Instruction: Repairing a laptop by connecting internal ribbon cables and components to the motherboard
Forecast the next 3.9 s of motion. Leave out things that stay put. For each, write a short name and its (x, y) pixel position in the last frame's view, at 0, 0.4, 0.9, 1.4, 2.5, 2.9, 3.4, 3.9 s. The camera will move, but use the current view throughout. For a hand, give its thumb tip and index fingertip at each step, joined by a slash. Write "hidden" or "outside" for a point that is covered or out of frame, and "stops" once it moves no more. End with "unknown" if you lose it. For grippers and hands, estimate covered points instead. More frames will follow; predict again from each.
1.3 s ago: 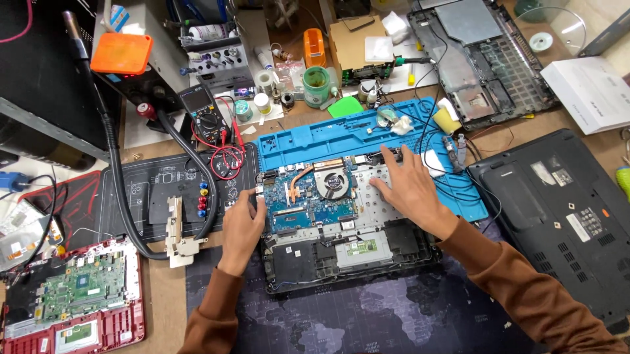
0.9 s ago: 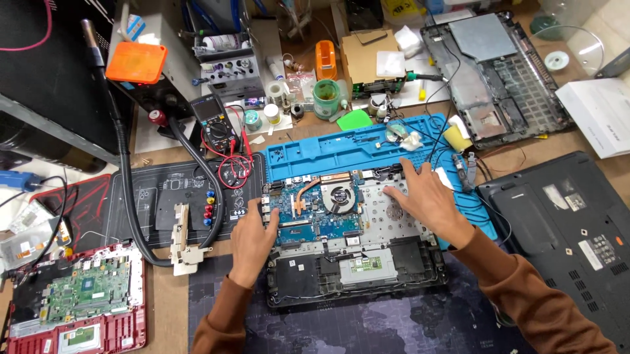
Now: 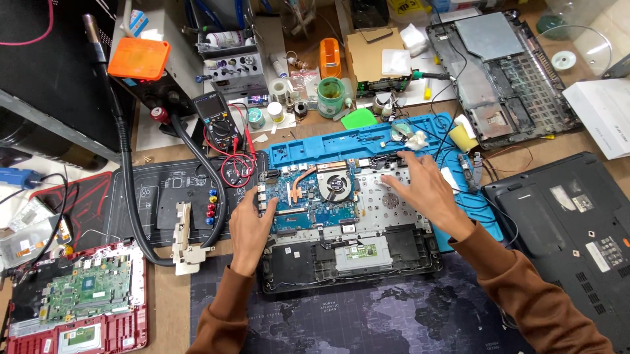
laptop bottom case with silver lining: (502, 75) (502, 75) (502, 75) (502, 75) (501, 70) (515, 75) (533, 73) (619, 63)
left hand: (273, 198)/(256, 190) (273, 195)/(257, 191) (400, 173)/(401, 171) (502, 139)/(507, 135) (481, 129)/(486, 123) (483, 131)/(487, 125) (491, 136)/(484, 124) (495, 138)/(505, 134)
right hand: (385, 178)/(399, 155) (385, 180)/(397, 156) (486, 118)/(476, 123) (547, 130)/(545, 134) (506, 120)/(508, 120) (525, 125)/(530, 128) (541, 129)/(550, 126) outside

